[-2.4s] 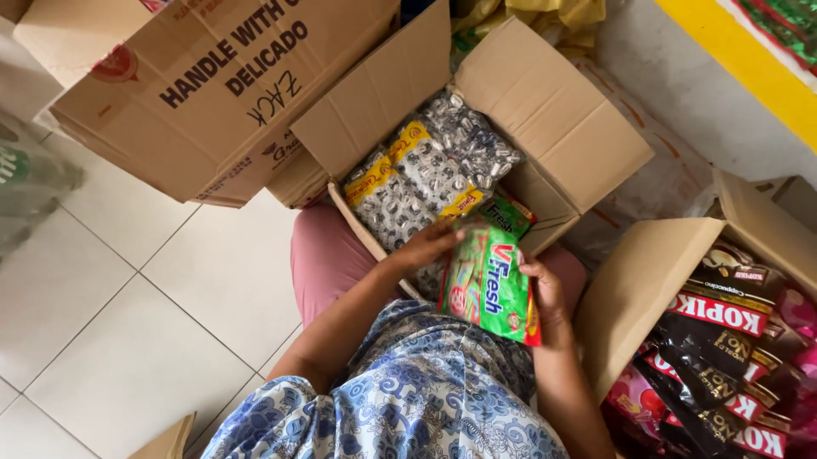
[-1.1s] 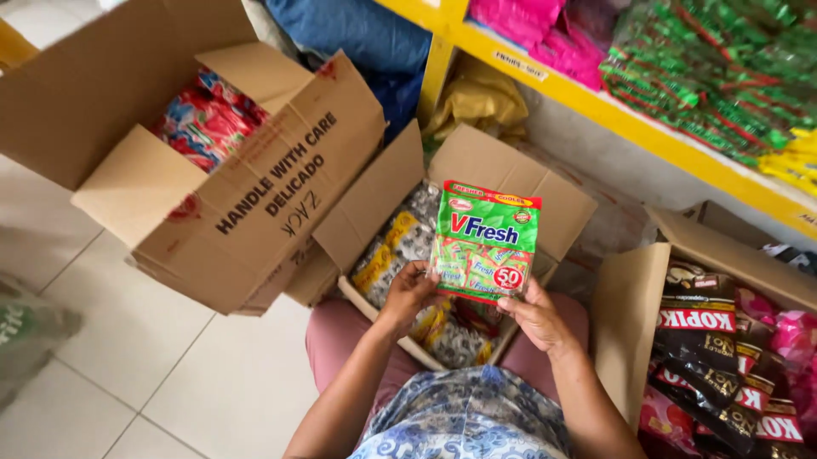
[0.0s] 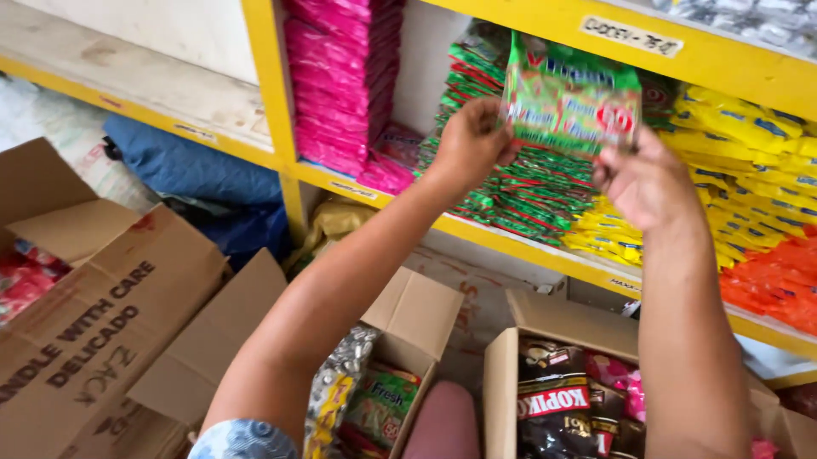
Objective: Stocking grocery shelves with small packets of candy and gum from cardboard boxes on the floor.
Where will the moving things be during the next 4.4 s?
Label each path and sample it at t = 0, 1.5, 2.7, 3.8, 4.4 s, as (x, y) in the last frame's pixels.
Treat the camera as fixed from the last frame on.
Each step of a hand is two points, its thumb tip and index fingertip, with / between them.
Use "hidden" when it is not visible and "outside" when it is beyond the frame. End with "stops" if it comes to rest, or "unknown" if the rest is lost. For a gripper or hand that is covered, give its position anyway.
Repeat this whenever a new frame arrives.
green VFresh gum packet: (382, 405) (382, 405) (389, 367) stops
left hand: (514, 123)/(514, 112) (545, 162)/(564, 139) (384, 421)/(381, 416) (387, 386)/(383, 376) (387, 381)/(375, 377)
right hand: (608, 150)/(609, 120) (605, 163)/(623, 168) (387, 377)/(377, 383) (392, 383)/(388, 385) (391, 396)/(368, 403)

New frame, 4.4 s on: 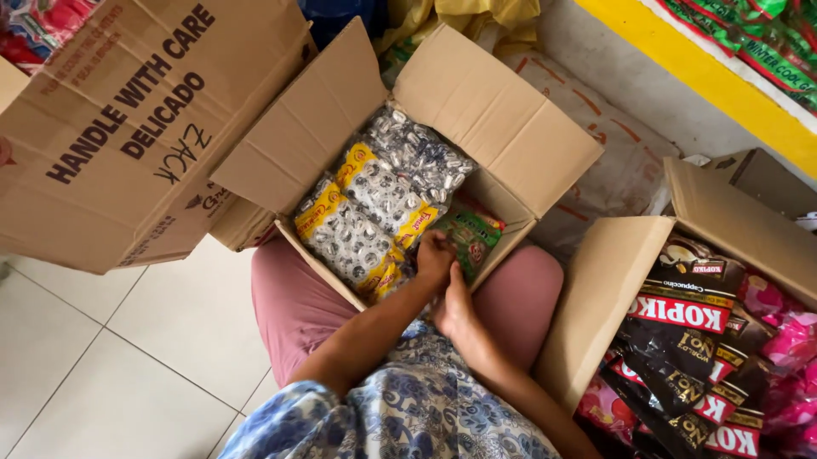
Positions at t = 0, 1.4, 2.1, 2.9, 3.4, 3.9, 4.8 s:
green VFresh gum packet: (467, 238) (417, 267) (406, 279) (471, 255) outside outside hidden
left hand: (454, 244)/(442, 237) (397, 281)/(404, 267) (371, 278)/(382, 254) (421, 262)/(427, 218) (623, 62)/outside outside outside
right hand: (458, 264)/(431, 263) (459, 291)/(437, 276) (499, 250)/(487, 226) (558, 252)/(531, 220) (779, 128)/(812, 55) outside outside

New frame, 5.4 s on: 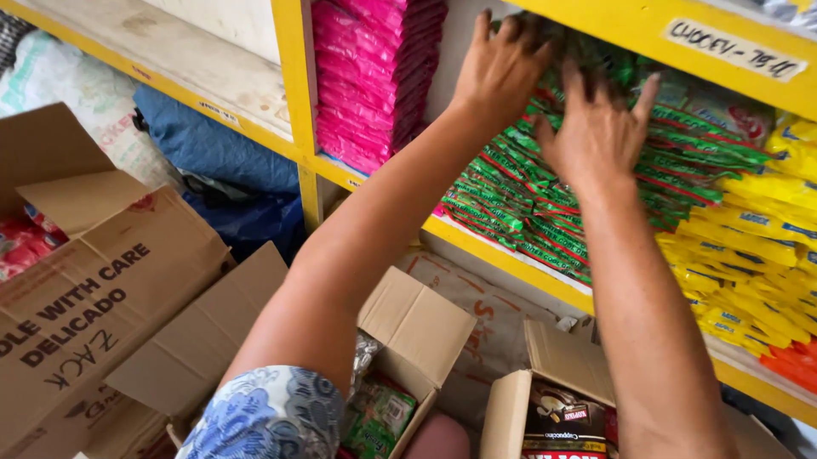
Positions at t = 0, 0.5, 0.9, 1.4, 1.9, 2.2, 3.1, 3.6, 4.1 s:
green VFresh gum packet: (379, 416) (379, 416) (379, 416) (379, 416) (390, 378) (391, 376) (396, 376) (392, 378) (376, 402)

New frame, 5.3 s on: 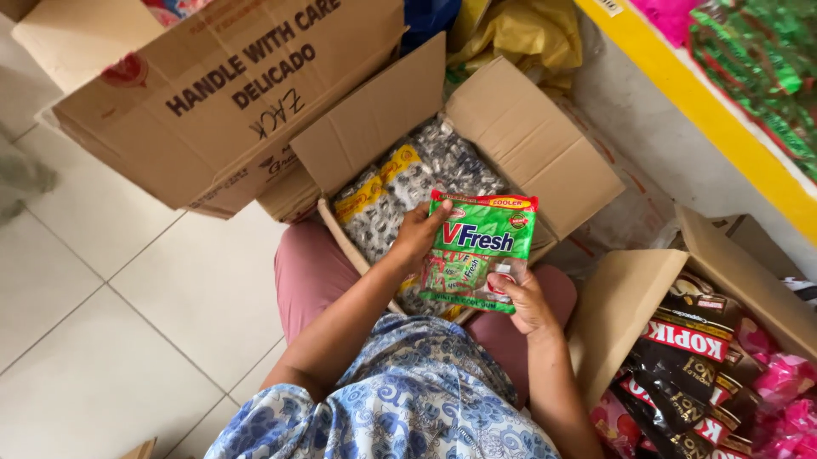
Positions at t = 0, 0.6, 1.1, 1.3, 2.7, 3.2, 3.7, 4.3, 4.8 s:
green VFresh gum packet: (477, 252) (528, 219) (677, 180) outside outside hidden hidden hidden hidden
green VFresh gum packet: (472, 269) (472, 269) (472, 269) (472, 269) (472, 269) (472, 269) (472, 269) (472, 269) (495, 205)
left hand: (449, 204)/(456, 212) (486, 225)/(495, 211) (604, 214)/(618, 162) (702, 155)/(723, 96) outside unknown
right hand: (494, 277)/(493, 257) (539, 270)/(541, 235) (660, 244)/(678, 204) (765, 210)/(804, 153) outside outside unknown

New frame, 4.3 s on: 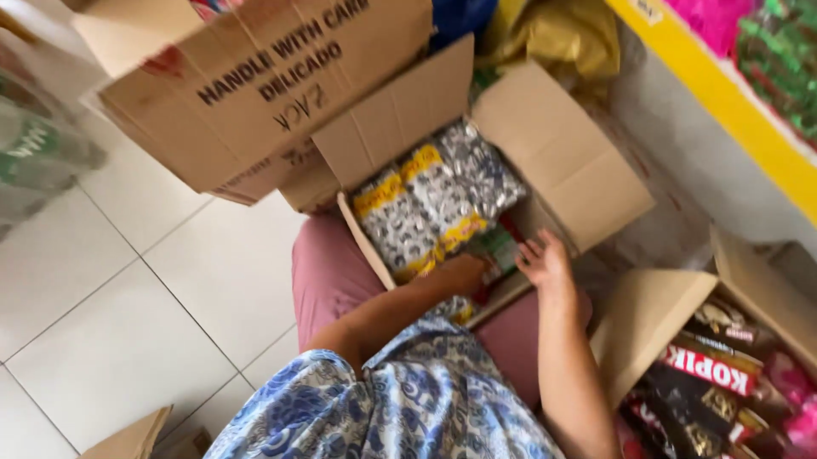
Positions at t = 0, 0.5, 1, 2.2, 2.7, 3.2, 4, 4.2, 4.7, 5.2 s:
green VFresh gum packet: (493, 252) (506, 241) (519, 242) (515, 236) (491, 247) (497, 248) (489, 253) (481, 263) (472, 249) outside
left hand: (484, 291)/(480, 283) (469, 286)/(466, 283) (483, 279)/(484, 272) (473, 256)/(476, 248) (455, 240)/(462, 239) (440, 244)/(445, 240) (432, 270)/(433, 265) (429, 273)/(443, 258) (435, 219)/(446, 211) (668, 148)/(688, 98)
right hand: (545, 232)/(539, 230) (516, 239)/(510, 246) (520, 246)/(515, 248) (482, 270)/(487, 261) (506, 276)/(525, 271) (488, 288)/(502, 269) (495, 314)/(515, 262) (507, 323)/(517, 270) (504, 300)/(512, 274) (784, 226)/outside

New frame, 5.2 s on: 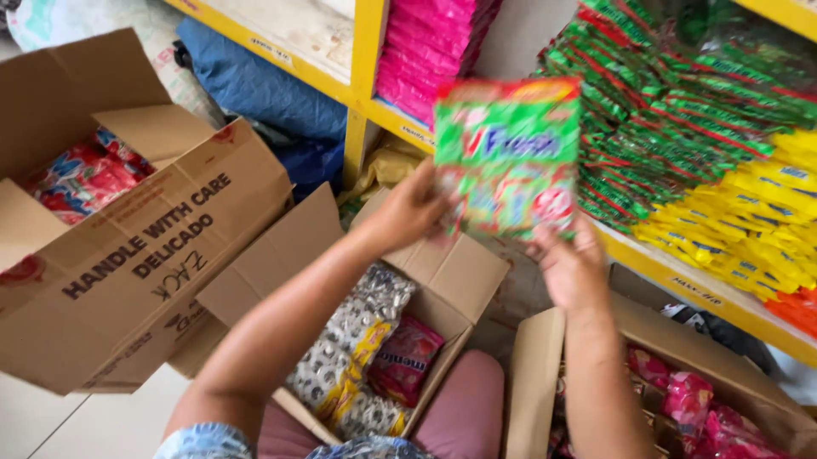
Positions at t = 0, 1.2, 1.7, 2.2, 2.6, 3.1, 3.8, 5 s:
green VFresh gum packet: (507, 159) (677, 22) hidden hidden hidden hidden hidden hidden
left hand: (455, 200)/(457, 168) (620, 20)/outside unknown
right hand: (542, 230)/(554, 201) (709, 35)/(717, 22) unknown

